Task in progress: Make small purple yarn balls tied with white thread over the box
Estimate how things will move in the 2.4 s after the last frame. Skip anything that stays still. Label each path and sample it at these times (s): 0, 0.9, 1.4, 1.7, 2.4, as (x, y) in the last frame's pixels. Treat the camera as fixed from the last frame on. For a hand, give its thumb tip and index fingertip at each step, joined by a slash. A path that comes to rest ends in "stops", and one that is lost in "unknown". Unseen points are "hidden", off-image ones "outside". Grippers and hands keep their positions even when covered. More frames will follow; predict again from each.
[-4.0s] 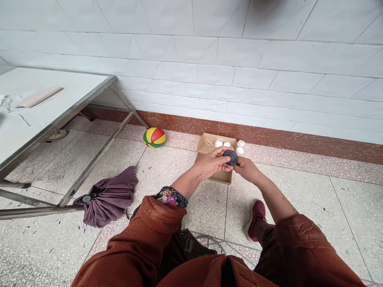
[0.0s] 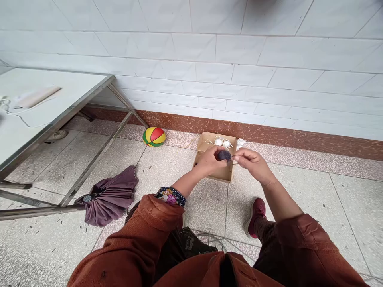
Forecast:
dark purple yarn ball: (224, 156) (229, 163) (220, 151) (228, 164) (226, 162)
left hand: (227, 163)/(226, 153) (230, 170)/(231, 157) (223, 154)/(222, 146) (229, 170)/(230, 153) (230, 167)/(230, 153)
right hand: (233, 158)/(232, 161) (238, 149)/(238, 153) (221, 169)/(226, 174) (239, 147)/(237, 152) (230, 156)/(230, 160)

